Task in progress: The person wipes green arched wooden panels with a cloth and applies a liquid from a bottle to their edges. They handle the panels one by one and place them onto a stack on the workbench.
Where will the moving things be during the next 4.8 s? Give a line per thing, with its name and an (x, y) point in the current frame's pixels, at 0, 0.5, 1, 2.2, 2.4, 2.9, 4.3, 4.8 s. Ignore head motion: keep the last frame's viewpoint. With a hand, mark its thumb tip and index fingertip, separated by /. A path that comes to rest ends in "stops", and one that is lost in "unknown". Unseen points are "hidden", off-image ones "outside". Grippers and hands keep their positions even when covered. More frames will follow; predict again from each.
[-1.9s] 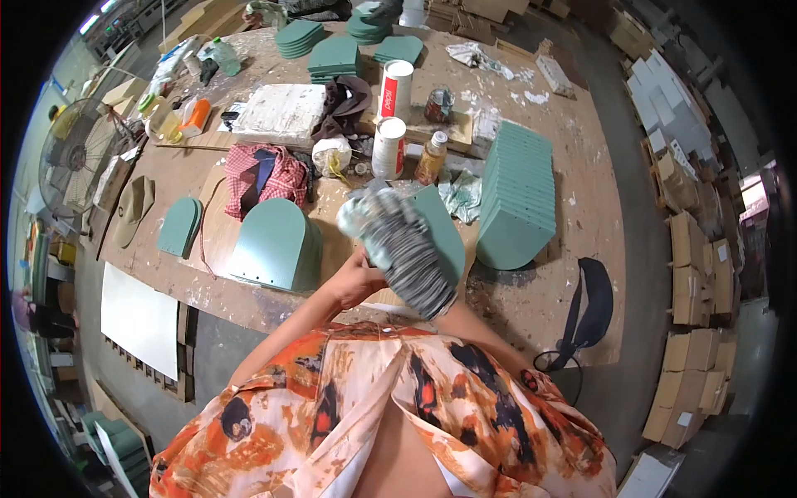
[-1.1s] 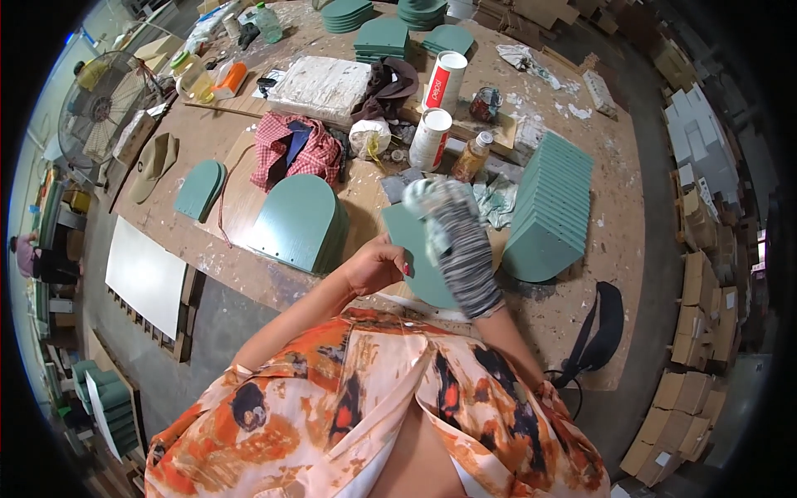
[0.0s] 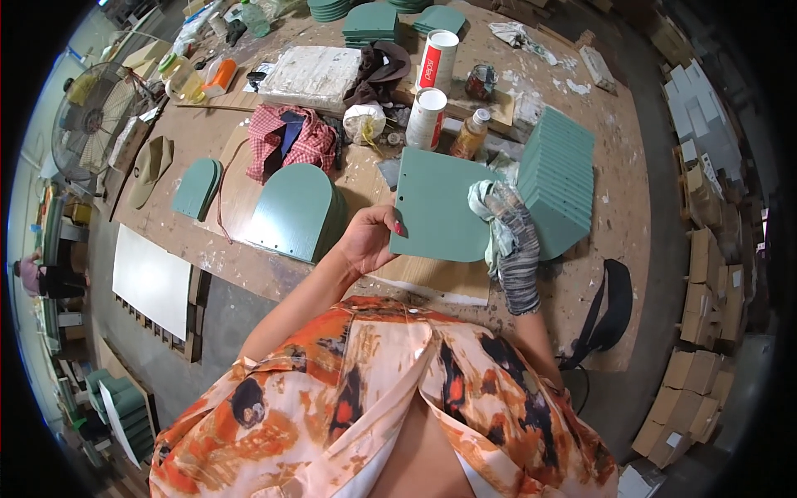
green arched wooden panel: (448, 207) (456, 188) (435, 173) (434, 240) (430, 238) (426, 229) (418, 189) (429, 213)
stained white-green wiping cloth: (489, 214) (411, 237) (506, 226) (402, 223) (412, 211) (433, 212) (500, 247) (473, 203)
left hand: (396, 218)/(419, 202) (407, 171)/(431, 177) (399, 182)/(417, 179) (406, 266)/(420, 232) (400, 265)/(415, 231) (398, 216)/(417, 218) (374, 183)/(403, 177) (397, 202)/(414, 196)
right hand: (491, 225)/(489, 199) (415, 275)/(400, 250) (527, 235)/(512, 206) (411, 235)/(399, 210) (426, 213)/(418, 188) (449, 215)/(448, 189) (492, 245)/(484, 228) (473, 196)/(484, 171)

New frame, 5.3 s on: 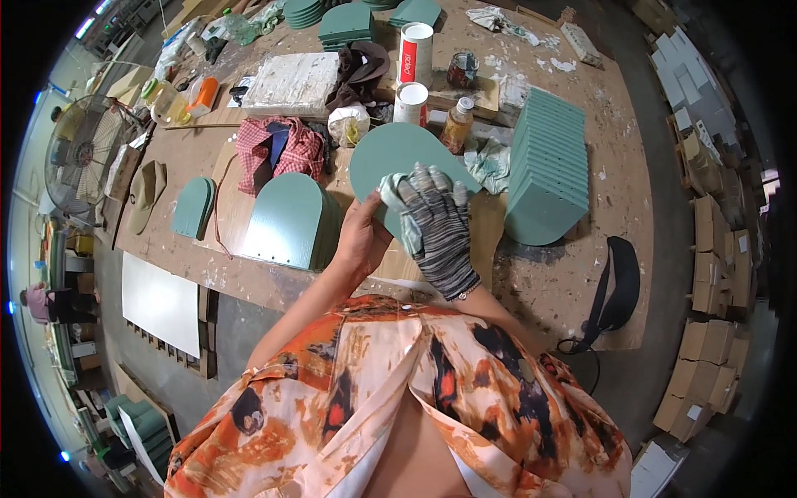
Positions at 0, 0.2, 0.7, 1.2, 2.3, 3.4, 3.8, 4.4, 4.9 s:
green arched wooden panel: (408, 183) (420, 189) (423, 193) (428, 196) (415, 234) (444, 220) (437, 227) (454, 217) (483, 205)
stained white-green wiping cloth: (401, 205) (480, 183) (505, 222) (501, 218) (514, 219) (411, 218) (445, 183) (513, 224) (539, 225)
left hand: (377, 189)/(390, 180) (389, 192)/(400, 182) (389, 198)/(406, 191) (374, 190)/(410, 186) (378, 249)/(399, 233) (380, 193)/(414, 196) (398, 218)/(419, 225) (396, 194)/(433, 211) (407, 224)/(420, 224)
right hand: (407, 216)/(403, 180) (480, 178)/(475, 156) (494, 199)/(481, 183) (500, 208)/(489, 199) (519, 220)/(517, 204) (413, 233)/(398, 201) (450, 187)/(443, 150) (506, 216)/(499, 200) (540, 215)/(530, 196)

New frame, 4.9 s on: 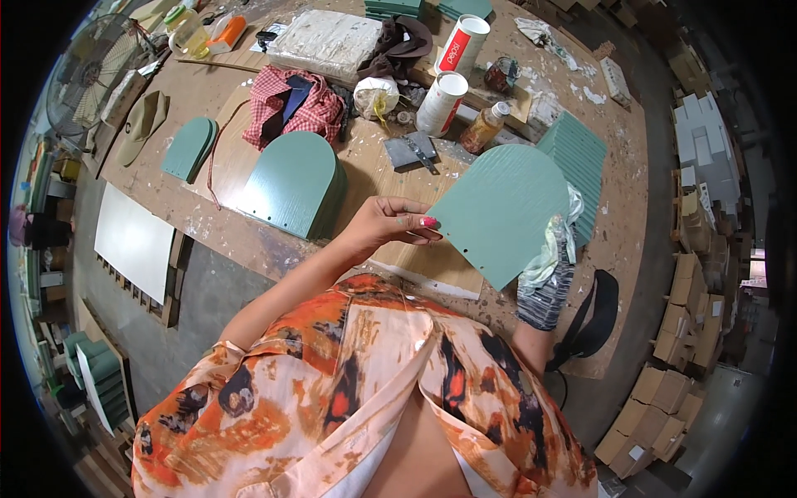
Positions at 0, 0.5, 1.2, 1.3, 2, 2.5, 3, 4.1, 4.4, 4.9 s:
green arched wooden panel: (502, 213) (495, 218) (479, 224) (479, 225) (475, 225) (476, 225) (479, 224) (477, 223) stops
left hand: (421, 213)/(432, 217) (430, 203)/(431, 212) (439, 211)/(430, 211) (439, 211)/(432, 211) (444, 212)/(418, 213) (440, 210)/(424, 212) (428, 211)/(428, 213) (439, 207)/(413, 206) (430, 196)/(411, 205) (428, 210)/(420, 208)
right hand: (552, 237)/(547, 216) (534, 240)/(535, 219) unknown

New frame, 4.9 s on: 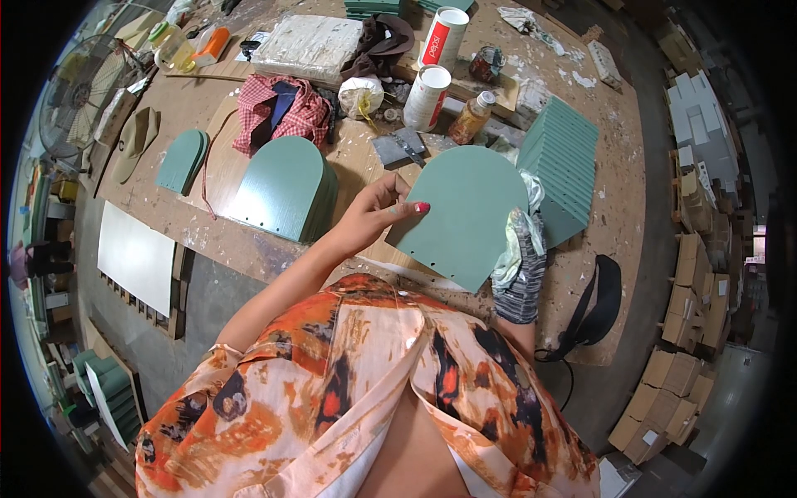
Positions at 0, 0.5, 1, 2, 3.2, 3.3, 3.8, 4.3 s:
green arched wooden panel: (461, 215) (460, 216) (457, 216) (458, 214) (422, 178) (419, 175) (418, 210) (413, 230)
stained white-green wiping cloth: hidden hidden hidden hidden hidden (442, 218) (461, 196) (478, 105)
left hand: (416, 205)/(409, 203) (413, 209)/(417, 201) (411, 212)/(422, 202) (415, 209)/(427, 197) (375, 166)/(403, 173) (373, 156)/(421, 179) (372, 190)/(397, 194) (353, 178)/(396, 192)

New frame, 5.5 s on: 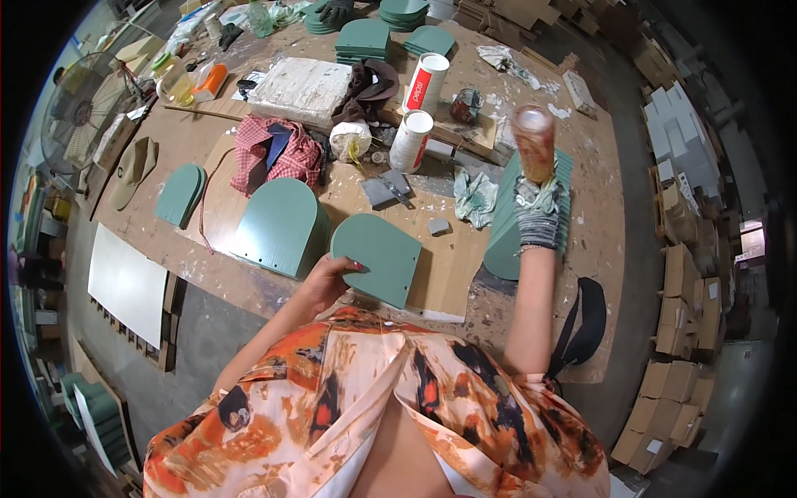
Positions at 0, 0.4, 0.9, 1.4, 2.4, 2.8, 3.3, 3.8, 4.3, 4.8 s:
green arched wooden panel: (375, 258) (393, 258) (390, 268) (404, 247) (399, 258) (373, 263) (381, 262) (392, 260) (375, 236) (369, 216)
stained white-green wiping cloth: (536, 195) (468, 155) (476, 153) (410, 212) (371, 237) (427, 241) (454, 257) (486, 214) (399, 213) (413, 217)
small bottle of amber liquid: (536, 147) (456, 175) (453, 163) (459, 160) stops
left hand: (354, 262)/(362, 256) (367, 250)/(374, 247) (376, 252)/(381, 251) (369, 222)/(395, 220) (343, 245)/(377, 231) (305, 246)/(344, 228) (307, 248)/(349, 231) (335, 249)/(368, 240) (310, 208)/(363, 206) (306, 198)/(353, 194)
right hand: (528, 182)/(543, 164) (471, 149)/(468, 132) (478, 153)/(475, 133) (404, 228)/(407, 190) (370, 265)/(376, 223) (441, 239)/(446, 208) (460, 262)/(456, 237) (485, 223)/(490, 192) (390, 226)/(400, 181) (408, 220)/(419, 187)

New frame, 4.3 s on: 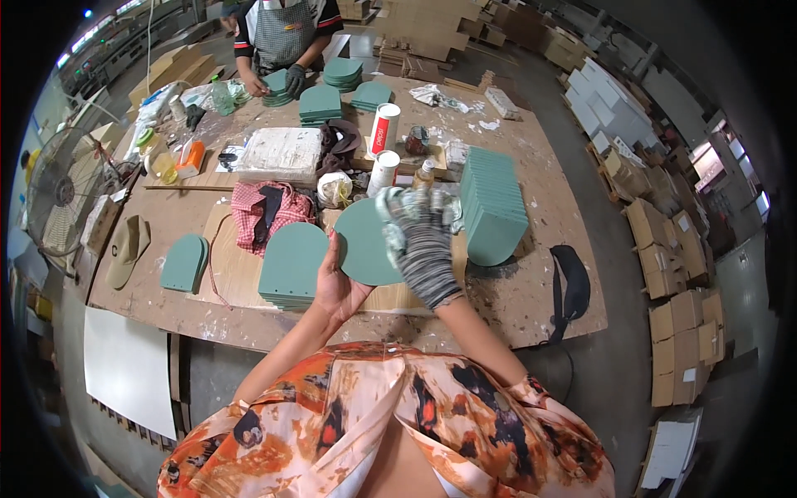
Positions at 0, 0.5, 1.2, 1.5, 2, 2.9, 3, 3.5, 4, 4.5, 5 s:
green arched wooden panel: (384, 242) (373, 232) (379, 199) (389, 215) (402, 243) (426, 247) (424, 252) (400, 265) (374, 281) (366, 294) (385, 273)
stained white-green wiping cloth: (396, 222) (407, 222) (438, 226) (444, 236) (460, 244) (466, 260) (476, 251) (407, 243) (385, 260) (371, 273) (410, 260)
left hand: (330, 232)/(368, 223) (321, 229)/(355, 220) (324, 203)/(349, 195) (374, 236)/(379, 226) (372, 245)/(378, 233) (411, 267)/(415, 256) (410, 275)/(412, 261) (391, 283)/(396, 261) (368, 298)/(368, 282) (366, 304)/(366, 284) (376, 291)/(372, 277)
right hand: (392, 234)/(391, 197) (403, 226)/(406, 198) (438, 231)/(442, 216) (443, 245)/(440, 237) (454, 254)/(451, 234) (469, 252)/(460, 249) (479, 245)/(470, 239) (405, 252)/(400, 229) (394, 257)/(390, 245) (373, 276)/(369, 254) (412, 253)/(409, 249)

